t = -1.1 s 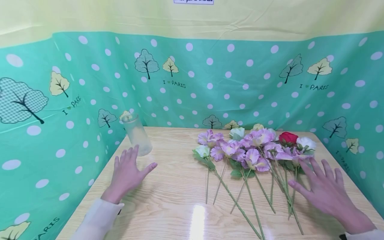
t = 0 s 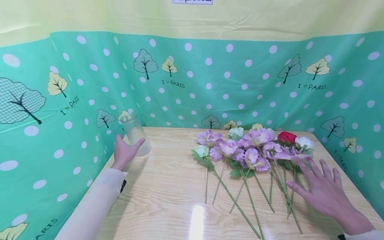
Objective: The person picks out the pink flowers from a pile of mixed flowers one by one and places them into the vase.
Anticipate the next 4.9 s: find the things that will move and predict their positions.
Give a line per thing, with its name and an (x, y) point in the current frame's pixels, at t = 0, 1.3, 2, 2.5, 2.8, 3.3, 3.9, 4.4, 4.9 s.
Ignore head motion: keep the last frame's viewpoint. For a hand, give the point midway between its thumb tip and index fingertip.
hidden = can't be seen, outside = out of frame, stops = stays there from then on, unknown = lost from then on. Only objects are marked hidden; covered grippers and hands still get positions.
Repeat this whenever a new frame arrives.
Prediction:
frosted glass vase: (137, 135) (139, 136) (148, 139) (154, 141) (159, 142) (162, 144) stops
left hand: (127, 136) (133, 135) (142, 139) (150, 143) (154, 144) (157, 145) (158, 144) (155, 148) (161, 162)
right hand: (293, 171) (291, 172) (290, 172) (291, 174) (291, 174) (291, 174) (291, 174) (296, 172) (296, 181)

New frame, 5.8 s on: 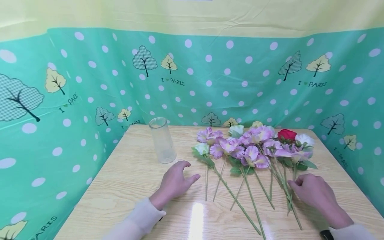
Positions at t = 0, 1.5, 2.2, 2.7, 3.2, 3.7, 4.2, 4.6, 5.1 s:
pink iris flower: (293, 155) (277, 142) (259, 140) (245, 138) (230, 140) (218, 143) (210, 144) (206, 145) (200, 142)
left hand: (193, 171) (203, 176) (207, 177) (210, 177) (214, 175) (218, 172) (220, 168) (217, 169) (209, 164)
right hand: (296, 189) (280, 175) (258, 173) (244, 173) (234, 174) (227, 175) (221, 177) (218, 179) (221, 176)

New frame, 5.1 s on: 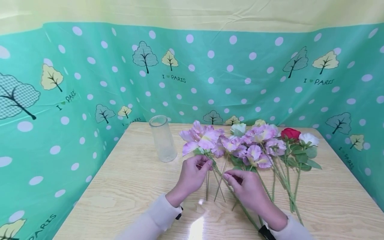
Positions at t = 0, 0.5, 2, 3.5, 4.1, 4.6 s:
pink iris flower: (201, 141) (186, 130) (120, 86) (124, 101) (134, 111) (151, 116)
left hand: (210, 164) (198, 151) (144, 104) (140, 115) (147, 125) (155, 138)
right hand: (222, 177) (229, 177) (233, 176) stops

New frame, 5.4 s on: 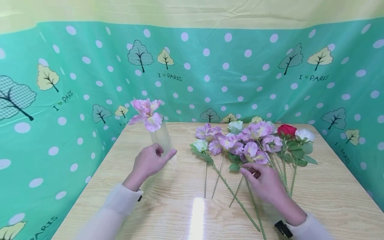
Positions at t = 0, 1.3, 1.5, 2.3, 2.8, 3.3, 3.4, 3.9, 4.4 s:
pink peony spray with bud: (272, 147) (272, 147) (272, 147) (271, 144) (277, 136) (281, 128) (280, 126) (266, 124) (251, 125)
left hand: (166, 153) (186, 162) (187, 162) stops
right hand: (240, 169) (284, 171) (283, 178) (287, 180) (291, 171) (294, 165) (293, 164) (279, 163) (265, 165)

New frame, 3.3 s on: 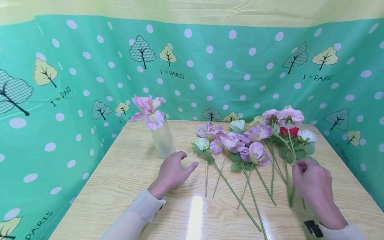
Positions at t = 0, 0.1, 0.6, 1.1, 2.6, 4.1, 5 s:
pink peony spray with bud: (286, 128) (285, 126) (270, 124) (255, 125) (220, 128) (203, 131) (179, 113)
left hand: (189, 161) (189, 161) (190, 162) (192, 162) (205, 164) (217, 164) (200, 147)
right hand: (297, 166) (296, 164) (282, 164) (268, 165) (233, 167) (217, 172) (223, 168)

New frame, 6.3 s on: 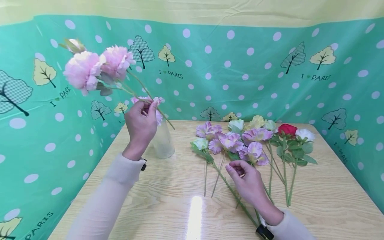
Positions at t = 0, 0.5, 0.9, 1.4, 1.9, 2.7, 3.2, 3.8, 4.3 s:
pink peony spray with bud: (107, 78) (87, 71) (94, 71) (132, 77) (147, 83) (159, 105) stops
left hand: (152, 102) (141, 92) (139, 94) (150, 108) (154, 116) (159, 119) (161, 124) (176, 139) (187, 153)
right hand: (226, 167) (227, 167) (227, 167) (227, 168) (227, 168) (228, 167) (232, 166) (241, 163) (253, 165)

